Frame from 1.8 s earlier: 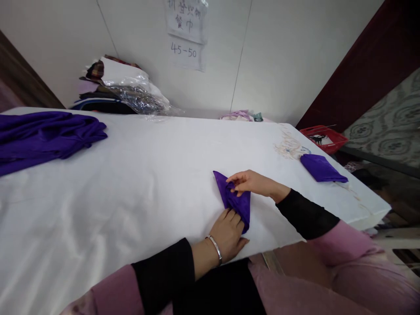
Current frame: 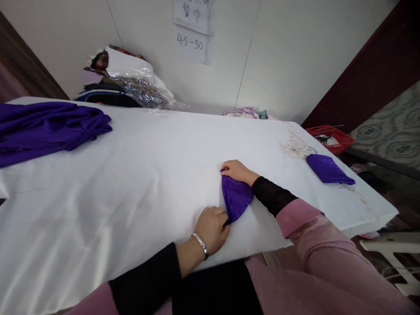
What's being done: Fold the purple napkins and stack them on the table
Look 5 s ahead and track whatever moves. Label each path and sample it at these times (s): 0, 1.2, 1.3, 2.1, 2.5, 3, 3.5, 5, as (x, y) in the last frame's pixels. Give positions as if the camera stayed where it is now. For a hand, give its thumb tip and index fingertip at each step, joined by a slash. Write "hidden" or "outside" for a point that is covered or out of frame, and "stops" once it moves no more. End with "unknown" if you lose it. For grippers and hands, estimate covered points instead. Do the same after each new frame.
purple napkin: (235, 197) (235, 208) (235, 208) (237, 210) stops
left hand: (228, 223)/(225, 228) (220, 204)/(221, 198) (220, 204)/(222, 197) (227, 205)/(221, 202) (227, 202)/(220, 207) (226, 200)/(223, 204) (224, 198)/(222, 206) (226, 202)/(220, 206)
right hand: (223, 173)/(222, 172) (245, 192)/(238, 187) (243, 196)/(237, 187) (241, 195)/(239, 193) (240, 197)/(244, 198) (242, 194)/(244, 197) (244, 191)/(243, 195) (244, 190)/(244, 196)

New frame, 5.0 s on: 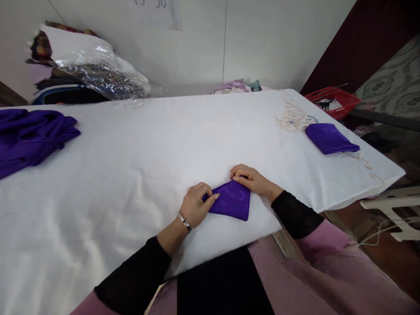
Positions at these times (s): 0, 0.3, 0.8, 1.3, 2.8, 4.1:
purple napkin: (232, 200) (231, 200) (233, 201) (232, 202) (215, 172) (217, 183)
left hand: (217, 194)/(211, 200) (215, 194)/(211, 196) (216, 193)/(215, 199) (215, 195)/(212, 201) (194, 172)/(194, 174) (205, 182)/(202, 167)
right hand: (235, 178)/(236, 184) (235, 179)/(237, 184) (234, 181)/(241, 185) (231, 183)/(236, 186) (232, 158)/(234, 160) (235, 176)/(231, 173)

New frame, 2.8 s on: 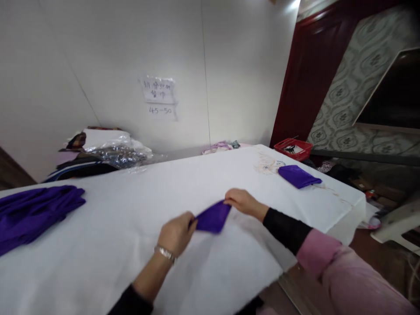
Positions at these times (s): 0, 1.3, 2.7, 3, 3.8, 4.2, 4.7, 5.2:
purple napkin: (213, 218) (215, 231) (228, 237) (228, 237) (228, 239) (225, 239) (216, 239) (212, 239)
left hand: (194, 221)/(195, 223) (204, 233)/(201, 217) (224, 228)/(227, 227) (223, 227)/(226, 226) (224, 228)/(227, 228) (224, 230)/(228, 224) (217, 228)/(212, 212) (199, 228)/(199, 218)
right hand: (225, 202)/(226, 204) (230, 220)/(227, 218) (247, 236)/(239, 238) (252, 243)/(242, 237) (247, 246)/(247, 247) (236, 239)/(235, 238) (221, 254)/(212, 230) (212, 270)/(211, 234)

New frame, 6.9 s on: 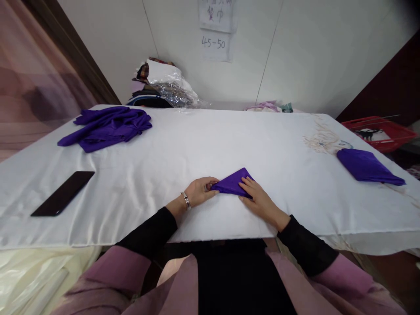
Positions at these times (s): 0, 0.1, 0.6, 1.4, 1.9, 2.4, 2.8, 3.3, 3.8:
purple napkin: (236, 183) (235, 182) (236, 183) (236, 182) (236, 182) (242, 180) (239, 181) (244, 180) (245, 184)
left hand: (216, 191)/(219, 183) (216, 189)/(219, 184) (215, 183)/(217, 183) (213, 184)/(216, 185) (208, 186)/(215, 187) (252, 201)/(250, 178) (236, 205)/(233, 182) (249, 196)/(247, 177) (248, 197)/(246, 178)
right hand: (241, 197)/(237, 183) (241, 197)/(237, 183) (241, 196)/(238, 184) (241, 196)/(237, 183) (240, 200)/(234, 189) (239, 202)/(233, 190) (238, 204)/(233, 189) (236, 203)/(232, 186) (257, 217)/(257, 195)

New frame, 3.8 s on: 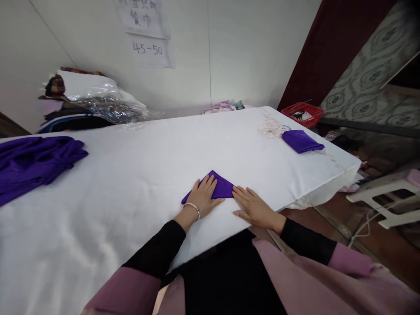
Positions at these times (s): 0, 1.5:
left hand: (223, 198)/(217, 180) (216, 191)/(215, 183)
right hand: (234, 214)/(230, 193) (223, 188)/(227, 187)

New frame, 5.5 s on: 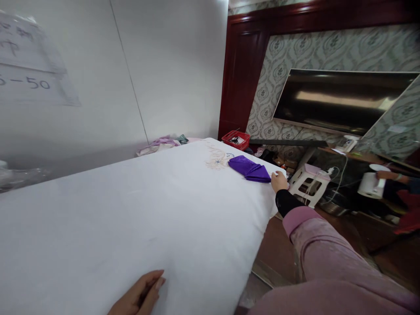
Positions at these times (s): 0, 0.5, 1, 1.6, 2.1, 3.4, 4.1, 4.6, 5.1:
right hand: (273, 173)/(274, 172) (255, 180)/(257, 173) (237, 190)/(237, 181) outside outside unknown

